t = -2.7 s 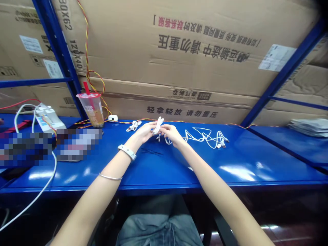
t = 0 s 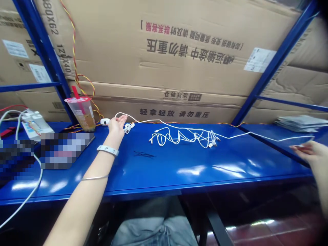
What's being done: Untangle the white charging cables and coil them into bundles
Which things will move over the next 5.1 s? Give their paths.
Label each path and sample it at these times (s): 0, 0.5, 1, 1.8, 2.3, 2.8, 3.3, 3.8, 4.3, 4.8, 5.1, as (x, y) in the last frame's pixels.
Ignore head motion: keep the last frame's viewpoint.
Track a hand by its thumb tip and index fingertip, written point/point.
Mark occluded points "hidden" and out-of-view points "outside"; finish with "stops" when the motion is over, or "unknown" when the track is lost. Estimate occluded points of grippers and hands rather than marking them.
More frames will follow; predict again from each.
white charging cable: (210, 133) (190, 140) (187, 139) hidden hidden hidden hidden hidden hidden hidden hidden
white charging cable: (127, 127) (127, 127) (125, 128) (141, 125) (152, 123) (151, 125) (147, 121) (143, 123) (146, 124) (144, 123) (142, 120)
left hand: (120, 120)/(119, 117) (144, 126)/(145, 128) (141, 130)/(140, 131) unknown
right hand: (301, 127)/(296, 136) (241, 132)/(243, 133) unknown

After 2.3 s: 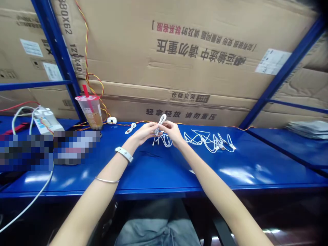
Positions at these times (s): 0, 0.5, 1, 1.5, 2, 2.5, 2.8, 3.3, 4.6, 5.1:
white charging cable: (160, 124) (159, 125) (155, 121) (151, 123) (155, 124) (153, 123) (151, 120) (138, 117) (151, 124) (153, 130)
black twist tie: hidden hidden (161, 122) (163, 123) (167, 123) (165, 123) (164, 123) (156, 124) (159, 131) (155, 137)
left hand: (160, 124)/(161, 126) (160, 126)/(162, 121) (158, 119)/(157, 120) (158, 120)/(158, 123) (162, 122)/(164, 124) (161, 122)/(162, 123) (159, 122)/(160, 123) (145, 114)/(146, 118) (157, 131)/(156, 131) (155, 139)/(153, 138)
right hand: (159, 125)/(158, 125) (161, 124)/(159, 127) (165, 122)/(163, 126) (170, 119)/(169, 124) (171, 118)/(168, 120) (170, 116)/(167, 117) (170, 117)/(167, 118) (167, 125)/(163, 126) (164, 126)/(162, 128) (157, 138)/(156, 142)

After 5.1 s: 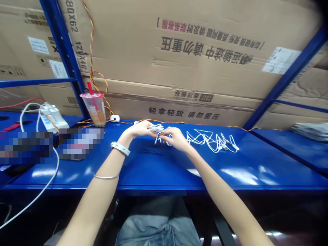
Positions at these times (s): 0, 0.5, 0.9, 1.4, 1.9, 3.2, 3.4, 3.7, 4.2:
white charging cable: (156, 128) (157, 131) (155, 136) (152, 138) (149, 139) (157, 126) (158, 126) (158, 126) (165, 126)
black twist tie: (157, 135) (158, 135) (155, 141) (153, 145) (151, 148) hidden hidden hidden hidden
left hand: (158, 137)/(156, 136) (154, 137)/(155, 138) (152, 143)/(154, 142) (149, 146)/(150, 144) (147, 148)/(144, 145) (154, 114)/(163, 127) (154, 116)/(166, 123) (163, 123)/(165, 123) (164, 122)/(170, 124)
right hand: (160, 136)/(159, 140) (160, 138)/(158, 140) (157, 144)/(160, 147) (154, 147)/(158, 147) (153, 148)/(156, 149) (160, 130)/(161, 134) (162, 128)/(165, 129) (165, 127)/(165, 129) (167, 127)/(166, 127)

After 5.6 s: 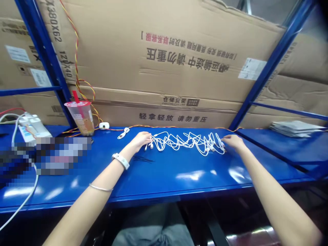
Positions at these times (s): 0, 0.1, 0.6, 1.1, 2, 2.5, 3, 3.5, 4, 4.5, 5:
white charging cable: (124, 133) (124, 133) (124, 131) (136, 124) (147, 134) (134, 128) (136, 130) (134, 129) (135, 133) (136, 134) (137, 136)
black twist tie: hidden hidden hidden hidden (150, 134) (149, 128) (152, 128) (150, 130) (146, 143) (148, 143) (146, 146)
left hand: (152, 135)/(152, 134) (149, 133)/(150, 132) (126, 134)/(122, 131) (138, 129)/(137, 128) (151, 137)/(151, 132) (146, 126)/(141, 127) (148, 128)/(149, 130) (147, 128)/(149, 130) (143, 142)/(143, 144) (146, 141)/(145, 143) (143, 145)/(142, 146)
right hand: (221, 139)/(224, 139) (221, 136)/(223, 135) (178, 122)/(179, 116) (148, 132)/(147, 132) (153, 134)/(151, 137) (158, 135)/(155, 136) (155, 129)/(155, 131) (152, 132)/(150, 132) (151, 144)/(149, 147) (152, 145)/(150, 149) (150, 148)/(150, 153)

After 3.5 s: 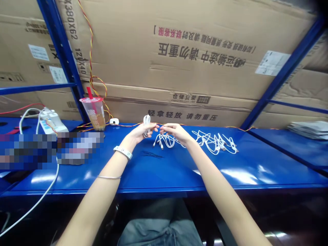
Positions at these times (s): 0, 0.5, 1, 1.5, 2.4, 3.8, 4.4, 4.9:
white charging cable: (147, 125) (147, 129) (148, 130) (149, 132) (149, 139) (156, 129) (160, 128) (159, 128)
black twist tie: (159, 127) (156, 140) (158, 139) (156, 143) (154, 150) hidden hidden hidden
left hand: (157, 125)/(159, 127) (153, 138)/(152, 140) (156, 138)/(155, 139) (153, 141)/(151, 143) (147, 149)/(146, 148) (159, 123)/(165, 124) (156, 121)/(163, 125) (152, 120)/(158, 123)
right hand: (162, 128)/(160, 129) (161, 140)/(159, 144) (163, 141)/(160, 145) (160, 144)/(160, 149) (158, 152)/(161, 152) (159, 130)/(157, 131) (161, 129)/(162, 130) (164, 126)/(165, 129)

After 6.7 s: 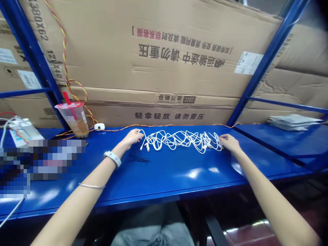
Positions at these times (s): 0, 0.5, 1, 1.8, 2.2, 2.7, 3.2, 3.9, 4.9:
bunch of loose white cables: (179, 141) (179, 140) (183, 139) (184, 140) (180, 139) (173, 133) (165, 131) (159, 133) (162, 132)
left hand: (144, 137)/(144, 133) (154, 132)/(154, 132) (151, 126)/(153, 126) (144, 138)/(147, 136) (158, 149)/(159, 132) (147, 141)/(147, 134) (137, 135)/(137, 129) (130, 135)/(131, 136) (134, 133)/(137, 130)
right hand: (220, 139)/(218, 138) (209, 134)/(213, 127) (166, 149)/(164, 136) (167, 148)/(173, 132) (183, 149)/(185, 133) (167, 139)/(170, 129) (168, 130)/(171, 121) (186, 137)/(185, 137) (191, 129)/(191, 127)

